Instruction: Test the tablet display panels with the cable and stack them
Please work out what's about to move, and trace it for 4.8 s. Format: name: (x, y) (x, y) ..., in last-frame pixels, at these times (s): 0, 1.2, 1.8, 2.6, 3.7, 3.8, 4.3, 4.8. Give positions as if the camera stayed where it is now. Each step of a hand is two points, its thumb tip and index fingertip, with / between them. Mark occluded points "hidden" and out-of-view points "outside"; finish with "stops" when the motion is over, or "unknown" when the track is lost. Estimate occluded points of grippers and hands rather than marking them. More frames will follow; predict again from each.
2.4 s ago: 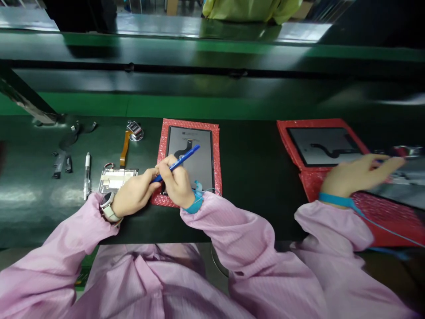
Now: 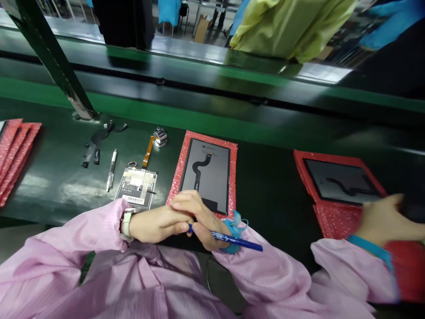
blue marker pen: (227, 238) (159, 155) stops
orange flex test cable: (148, 152) hidden (163, 165) (170, 174) (172, 178) (172, 178) (165, 174) (158, 170)
left hand: (192, 226)/(185, 236) (154, 143)/(150, 134) (167, 164)/(161, 171) (171, 172)/(166, 178) (173, 173)/(168, 179) (173, 173)/(169, 179) (172, 178)/(167, 182) (173, 183)/(167, 184)

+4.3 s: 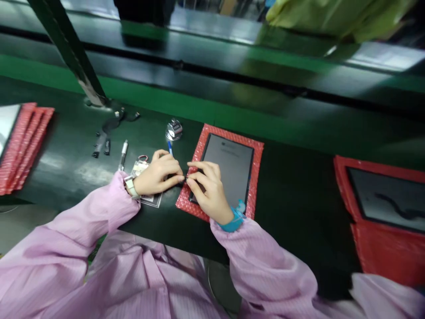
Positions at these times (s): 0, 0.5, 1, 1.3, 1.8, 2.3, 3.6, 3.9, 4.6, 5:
tablet display panel with black ribbon cable: (224, 175) (224, 175) (224, 175) (224, 175) (224, 175) (225, 171) (170, 172) (183, 160) (193, 165) (194, 166)
orange flex test cable: (177, 171) (170, 166) (163, 161) (163, 161) (163, 161) (163, 161) hidden hidden hidden hidden
left hand: (185, 177)/(178, 180) (185, 182)/(178, 182) (145, 189)/(145, 178) (147, 193)/(156, 183) (148, 195)/(160, 186) (198, 212)/(200, 189) (155, 163)/(156, 149) (152, 160)/(157, 150) (153, 169)/(170, 175) (154, 177)/(166, 174)
right hand: (189, 178)/(186, 183) (183, 183)/(181, 185) (228, 166)/(220, 156) (237, 162)/(225, 154) (268, 170)/(259, 158) (242, 209)/(244, 196) (161, 237)/(167, 195) (200, 208)/(211, 180) (162, 202)/(201, 149) (174, 191)/(178, 180)

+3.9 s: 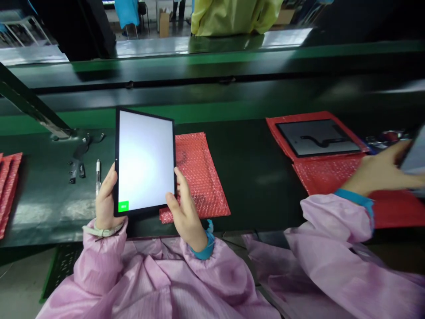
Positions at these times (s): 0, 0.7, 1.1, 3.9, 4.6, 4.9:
tablet display panel with black ribbon cable: (146, 162) (158, 164) (158, 164) hidden (160, 159) (155, 159)
clear protective film: hidden hidden hidden (151, 198) (148, 169) (146, 152)
left hand: (117, 169)/(123, 161) (123, 177)/(142, 179) (125, 183)/(138, 178) unknown
right hand: (166, 194)/(174, 170) (132, 199)/(145, 148) (142, 188)/(142, 178) (209, 243)/(229, 238) unknown

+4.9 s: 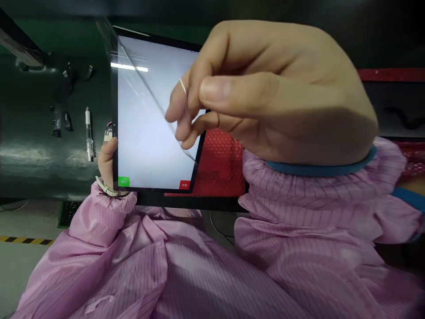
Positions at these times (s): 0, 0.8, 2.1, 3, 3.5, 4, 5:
tablet display panel with black ribbon cable: (159, 115) (163, 111) (166, 116) (168, 120) (172, 128) (165, 127) (203, 143)
clear protective film: (146, 93) (149, 100) (161, 98) (155, 165) hidden hidden hidden
left hand: (115, 137)/(131, 133) (119, 136)/(129, 128) (98, 128)/(136, 122) (106, 131)/(132, 127) (114, 138)/(139, 129) (107, 133)/(132, 133) (192, 182)/(209, 146)

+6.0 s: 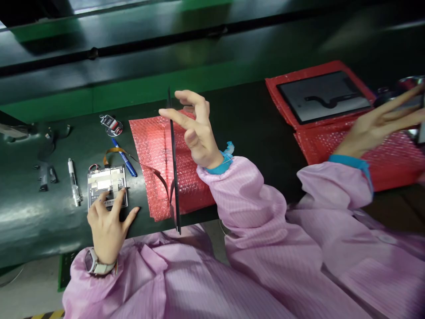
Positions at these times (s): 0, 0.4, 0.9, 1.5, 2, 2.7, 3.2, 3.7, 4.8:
tablet display panel with black ribbon cable: (173, 164) (186, 165) (175, 152) (176, 158) (176, 158) (176, 158) (176, 158) (182, 156) (181, 156)
orange flex test cable: (112, 152) (112, 152) (112, 152) (120, 157) hidden hidden hidden (103, 150) (103, 150)
left hand: (134, 206)/(123, 190) (141, 215)/(135, 194) (157, 215)/(156, 197) (115, 170)/(118, 159) (136, 173)/(135, 180) (138, 172)/(137, 178) (137, 171)/(135, 178) (142, 178)/(125, 156) (161, 194)/(158, 164)
right hand: (179, 128)/(158, 113) (179, 131)/(178, 127) (194, 130)/(190, 120) (145, 153)/(144, 154) (142, 173)/(143, 177) (139, 172)/(141, 175) (139, 171)/(142, 175) (192, 118)/(194, 117) (192, 105)/(195, 109)

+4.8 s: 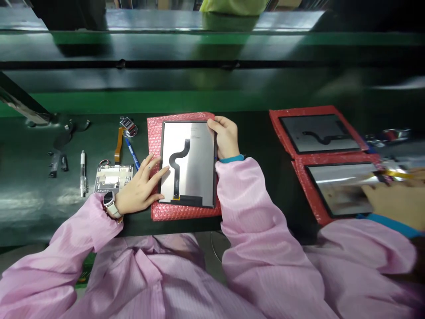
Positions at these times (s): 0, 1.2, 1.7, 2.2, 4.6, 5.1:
blue marker pen: (133, 155) (133, 155) (133, 155) (133, 155) (137, 144) (170, 173)
right hand: (207, 119)/(207, 123) (199, 127)/(198, 128) (190, 134)/(189, 133) (182, 141)/(178, 142) unknown

